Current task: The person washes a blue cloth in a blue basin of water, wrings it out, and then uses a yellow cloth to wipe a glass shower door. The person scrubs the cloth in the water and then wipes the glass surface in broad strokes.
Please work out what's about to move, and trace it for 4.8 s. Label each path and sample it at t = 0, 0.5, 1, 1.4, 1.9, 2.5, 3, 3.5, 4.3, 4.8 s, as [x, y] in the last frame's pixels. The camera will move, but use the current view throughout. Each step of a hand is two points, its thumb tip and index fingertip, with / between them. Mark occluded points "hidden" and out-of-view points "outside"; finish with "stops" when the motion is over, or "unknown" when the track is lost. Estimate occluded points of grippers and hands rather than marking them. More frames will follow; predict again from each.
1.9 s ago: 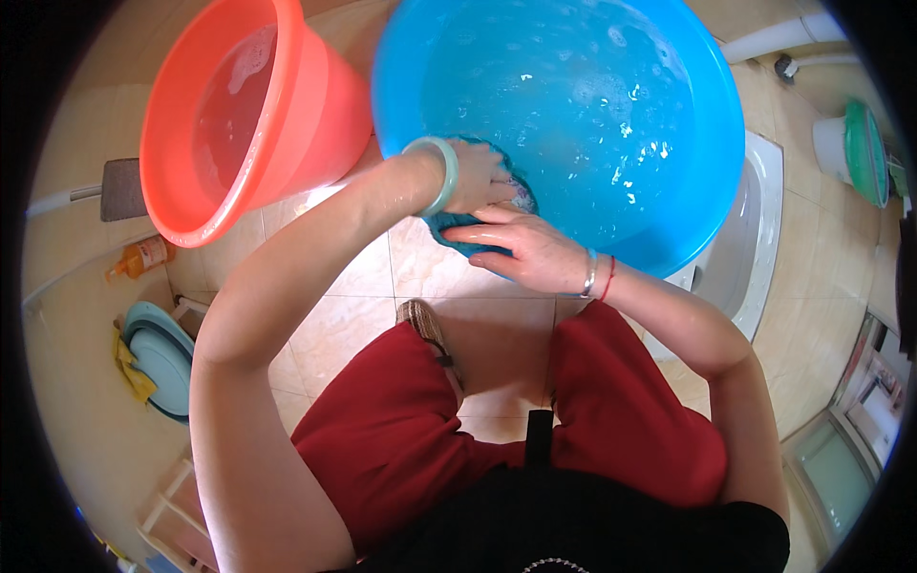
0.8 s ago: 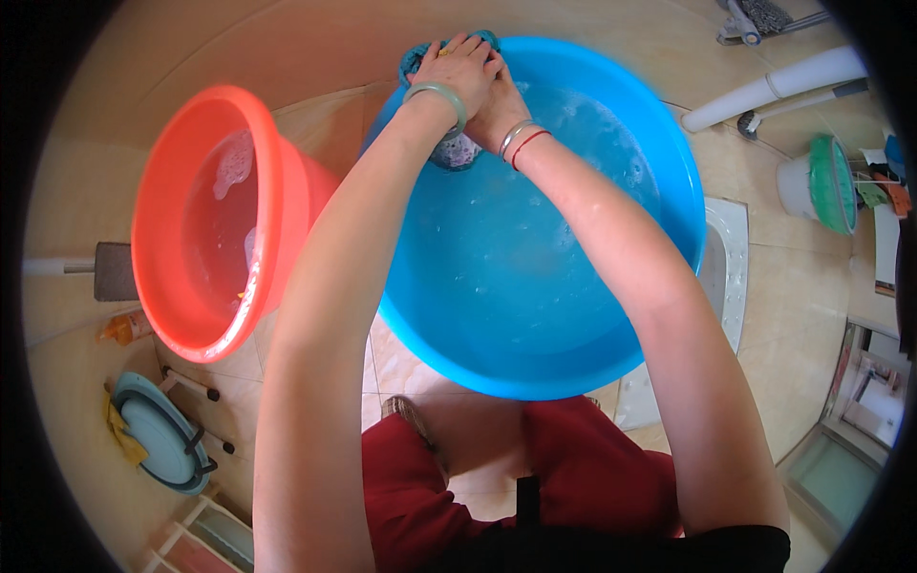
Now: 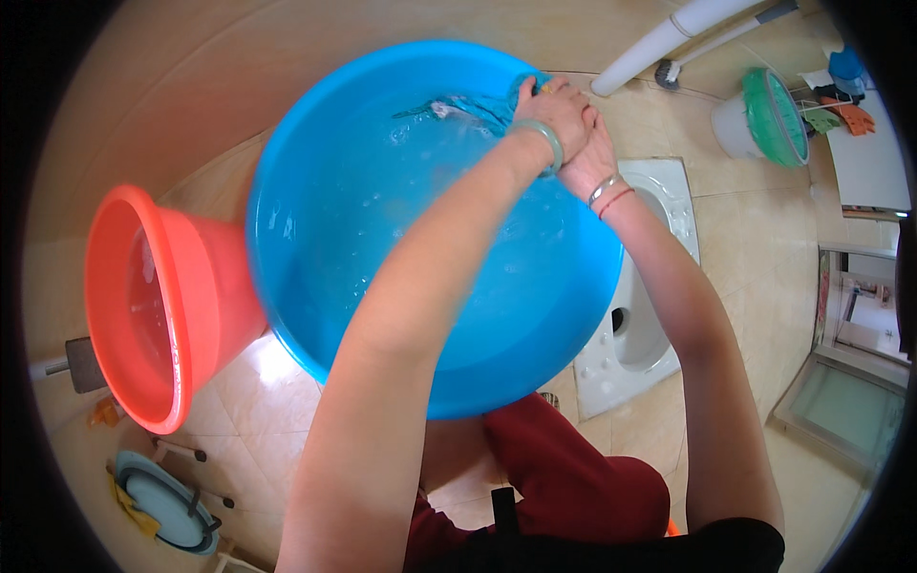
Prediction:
teal blue cloth: [502, 109] [568, 213] [532, 267] [491, 289] [480, 227] [556, 172] [526, 310] [433, 315] [355, 209] [458, 221]
left hand: [589, 113]/[583, 105] [629, 273]/[628, 261] [531, 297]/[530, 271] [470, 274]/[479, 250] [468, 189]/[459, 151] [532, 227]/[546, 188] [495, 333]/[515, 317] [431, 360]/[416, 342] [413, 245]/[388, 201] [472, 289]/[466, 221]
right hand: [546, 137]/[543, 114] [585, 292]/[582, 270] [507, 336]/[492, 303] [473, 285]/[463, 261] [468, 186]/[457, 170] [564, 176]/[545, 140] [543, 314]/[552, 288] [451, 328]/[429, 305] [407, 184]/[397, 158] [488, 223]/[479, 184]

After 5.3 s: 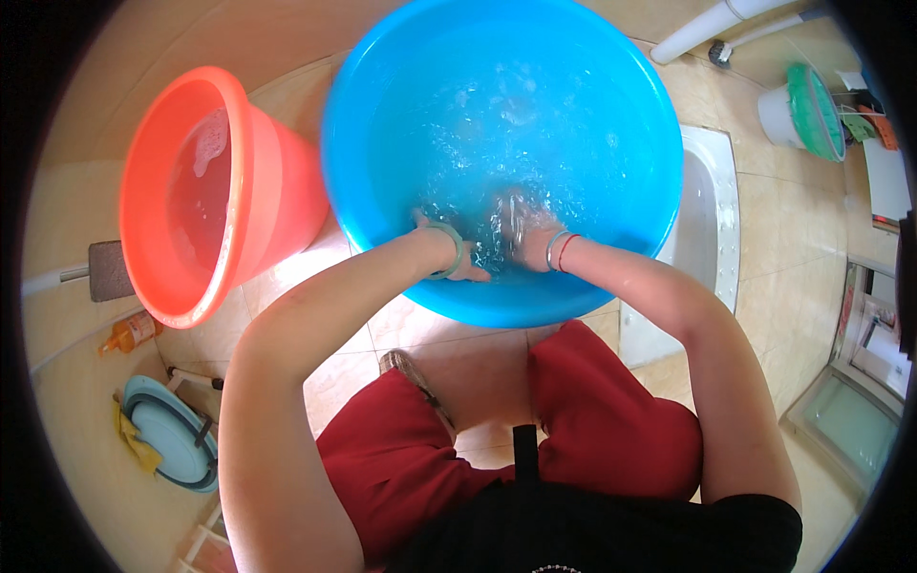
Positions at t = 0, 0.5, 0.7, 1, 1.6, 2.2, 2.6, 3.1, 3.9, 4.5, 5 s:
teal blue cloth: [476, 229] [411, 170] [401, 124] [408, 104] [389, 163] [464, 249] [558, 242] [502, 157] [500, 131] [500, 162] [472, 165]
left hand: [488, 278]/[467, 246] [422, 219]/[402, 186] [404, 186]/[390, 155] [400, 162]/[385, 137] [415, 231]/[390, 207] [514, 316]/[487, 281] [548, 278]/[539, 267] [477, 187]/[480, 139] [493, 77]/[524, 104] [480, 122]/[502, 131] [451, 149]/[451, 132]
right hand: [506, 253]/[490, 217] [436, 201]/[426, 171] [429, 163]/[426, 139] [436, 127]/[433, 99] [411, 186]/[405, 151] [487, 255]/[470, 227] [550, 216]/[559, 198] [536, 181]/[541, 142] [419, 169]/[448, 164] [507, 115]/[508, 125] [516, 178]/[503, 160]

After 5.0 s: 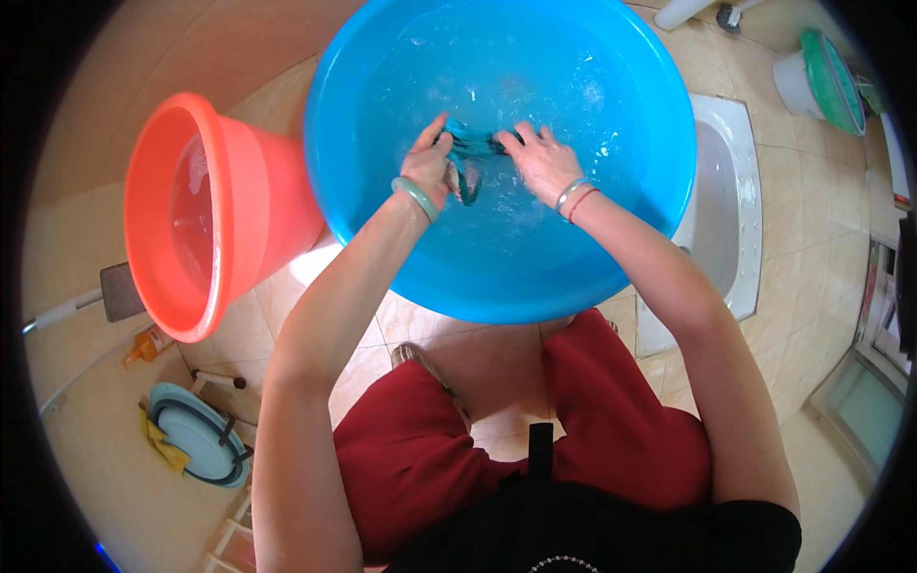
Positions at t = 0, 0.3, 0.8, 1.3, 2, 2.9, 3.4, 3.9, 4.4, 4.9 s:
teal blue cloth: [474, 149] [480, 159] [469, 121] [474, 123] [481, 147] [451, 130] [491, 147] [471, 174] [451, 144] [492, 138]
left hand: [449, 134]/[449, 116] [469, 124]/[486, 127] [461, 68]/[501, 96] [448, 102]/[485, 108] [446, 139]/[448, 123] [429, 103]/[461, 93] [452, 114]/[467, 124] [466, 125]/[470, 120] [448, 99]/[476, 120] [450, 106]/[468, 127]
right hand: [522, 159]/[507, 141] [478, 145]/[477, 130] [375, 202]/[403, 193] [437, 150]/[463, 169] [516, 144]/[519, 141] [415, 161]/[439, 166] [517, 110]/[525, 119] [462, 146]/[466, 145] [390, 192]/[419, 190] [525, 103]/[526, 108]

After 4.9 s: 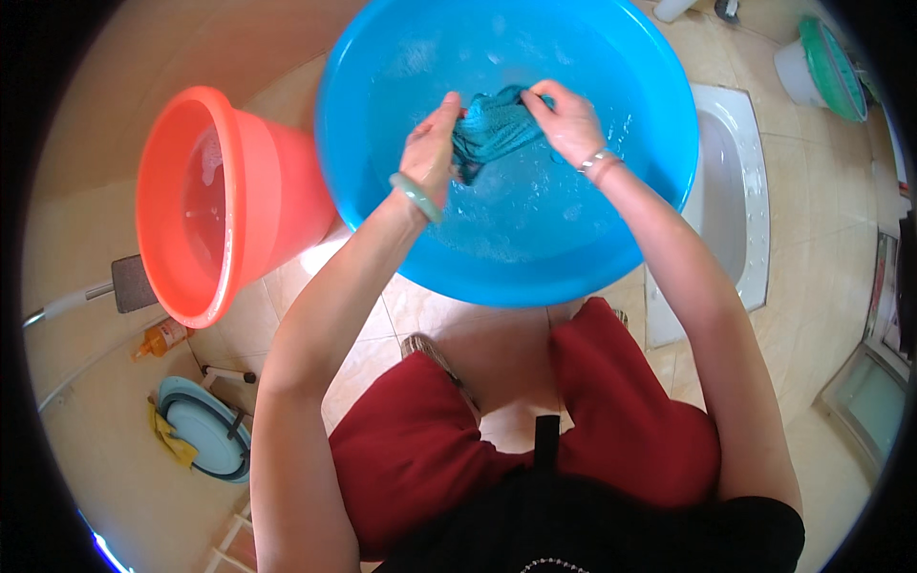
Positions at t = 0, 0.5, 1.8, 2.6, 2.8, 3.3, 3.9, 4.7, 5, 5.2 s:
teal blue cloth: [496, 129] [513, 150] [482, 176] [464, 152] [466, 146] [466, 138] [493, 150] [475, 134] [465, 133] [474, 180]
left hand: [454, 99]/[472, 118] [462, 150]/[470, 112] [469, 96]/[497, 109] [466, 111]/[484, 115] [467, 92]/[489, 98] [451, 90]/[488, 98] [448, 123]/[459, 126] [467, 85]/[495, 113] [457, 96]/[488, 115] [466, 113]/[494, 122]
right hand: [527, 95]/[529, 100] [550, 133]/[551, 110] [453, 114]/[467, 117] [441, 164]/[451, 150] [405, 218]/[421, 195] [417, 153]/[444, 160] [526, 125]/[540, 119] [389, 213]/[411, 193] [402, 160]/[427, 162] [448, 116]/[465, 121]

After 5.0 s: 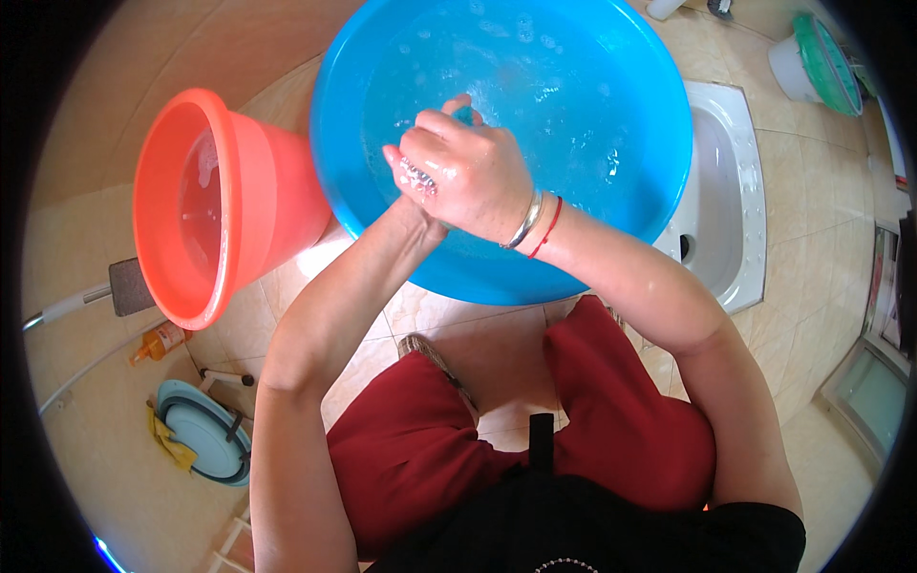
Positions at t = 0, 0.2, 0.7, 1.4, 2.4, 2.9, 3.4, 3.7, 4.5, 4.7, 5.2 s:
teal blue cloth: [456, 132] [466, 178] [465, 153] [459, 133] [489, 147] [474, 154] [473, 138] [448, 149] [474, 157] [448, 164] [427, 157]
left hand: [447, 95]/[478, 113] [456, 113]/[485, 121] [433, 132]/[434, 129] [450, 89]/[472, 85] [455, 122]/[466, 130] [448, 131]/[459, 131] [463, 115]/[487, 97] [440, 117]/[471, 111] [440, 134]/[447, 140] [450, 122]/[470, 121] [446, 110]/[456, 91]
right hand: [393, 160]/[417, 161] [438, 115]/[455, 120] [509, 151]/[519, 135] [379, 208]/[400, 185] [504, 101]/[517, 104] [487, 149]/[492, 127] [377, 217]/[408, 202] [406, 164]/[428, 169] [497, 137]/[510, 123] [423, 194]/[436, 168] [389, 162]/[414, 160]

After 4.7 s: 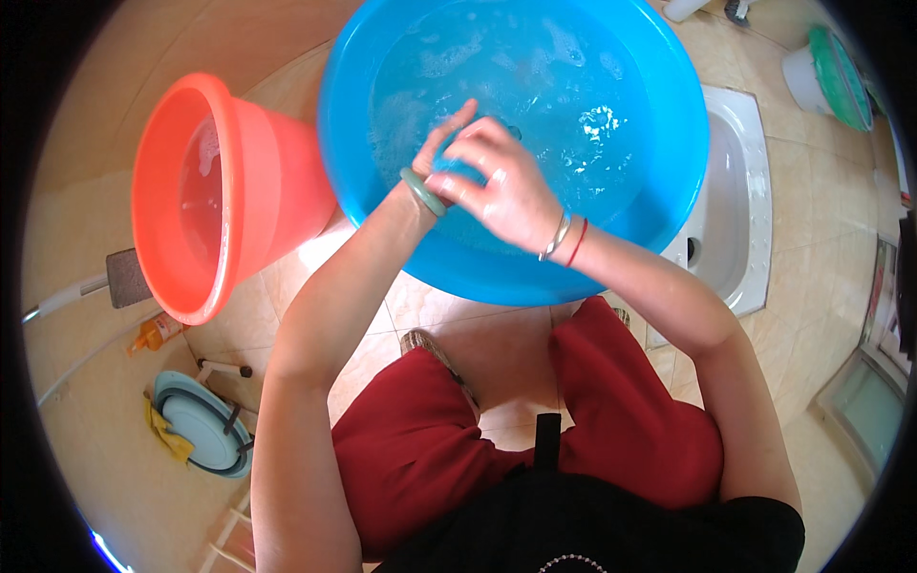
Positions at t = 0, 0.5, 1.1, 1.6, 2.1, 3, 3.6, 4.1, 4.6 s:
teal blue cloth: [461, 158] [442, 150] [489, 140] [504, 112] [553, 174] [800, 35] hidden hidden [788, 95]
left hand: [464, 115]/[484, 114] [463, 102]/[472, 83] [463, 125]/[448, 106] [461, 107]/[502, 125] [524, 128]/[550, 140] unknown
right hand: [436, 188]/[450, 162] [403, 153]/[430, 152] [518, 121]/[538, 109] [504, 107]/[499, 88] [563, 113]/[549, 84] unknown

